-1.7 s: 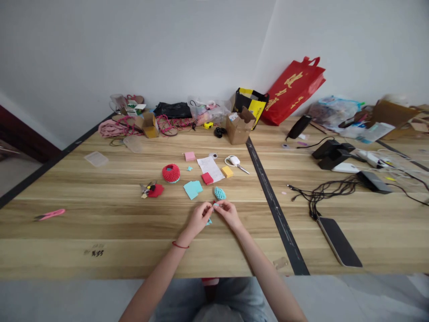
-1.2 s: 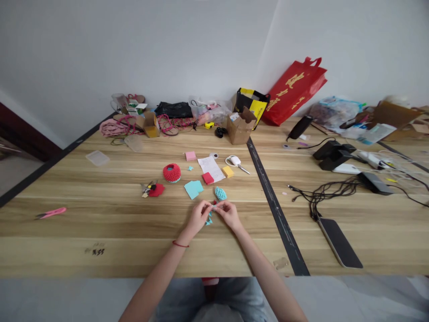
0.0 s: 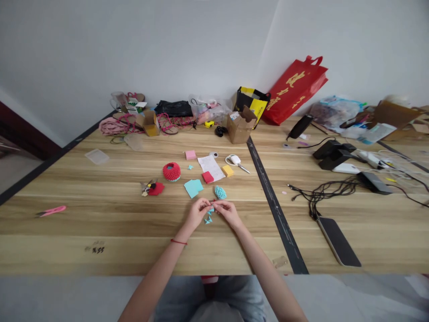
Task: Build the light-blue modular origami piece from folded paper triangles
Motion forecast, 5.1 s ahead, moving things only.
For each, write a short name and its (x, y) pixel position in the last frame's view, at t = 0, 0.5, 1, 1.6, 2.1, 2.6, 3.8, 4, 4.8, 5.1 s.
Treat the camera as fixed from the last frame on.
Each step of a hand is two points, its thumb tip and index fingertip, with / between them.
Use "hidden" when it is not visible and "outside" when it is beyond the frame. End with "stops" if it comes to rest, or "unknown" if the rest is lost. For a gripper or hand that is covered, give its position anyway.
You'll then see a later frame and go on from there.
right hand: (214, 206)/(212, 205) (215, 204)/(215, 205) (214, 205)/(215, 205) (214, 204)/(215, 205) (216, 205)/(215, 212) (215, 205)/(215, 211) (215, 206)/(214, 211) (215, 206)/(214, 212) (215, 207)/(214, 213) (209, 215)/(211, 222)

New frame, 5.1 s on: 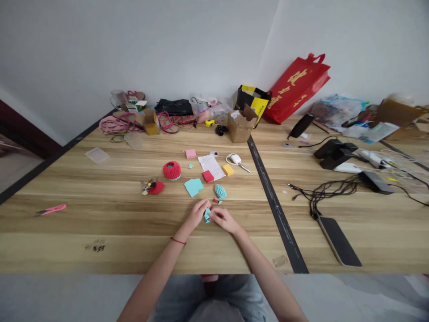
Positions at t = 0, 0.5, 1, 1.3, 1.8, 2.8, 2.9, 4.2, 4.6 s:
small light-blue origami piece: (208, 211) (209, 211) (211, 209) (211, 209) (211, 209) (214, 202) stops
right hand: (209, 214)/(211, 221) (211, 212)/(214, 220) (212, 210)/(216, 218) (212, 210)/(215, 218) (212, 211)/(215, 219) (216, 203)/(214, 207) (216, 203)/(215, 208) stops

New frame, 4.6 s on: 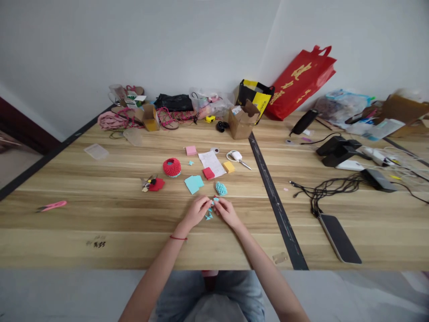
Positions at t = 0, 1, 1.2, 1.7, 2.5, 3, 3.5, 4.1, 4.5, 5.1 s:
left hand: (211, 201)/(210, 208) (210, 201)/(210, 211) (211, 201)/(212, 208) (210, 200)/(209, 202) (212, 202)/(210, 198) (212, 201)/(208, 198) (208, 198)/(206, 197) (210, 201)/(211, 200) (210, 201)/(213, 201) (212, 203)/(215, 199)

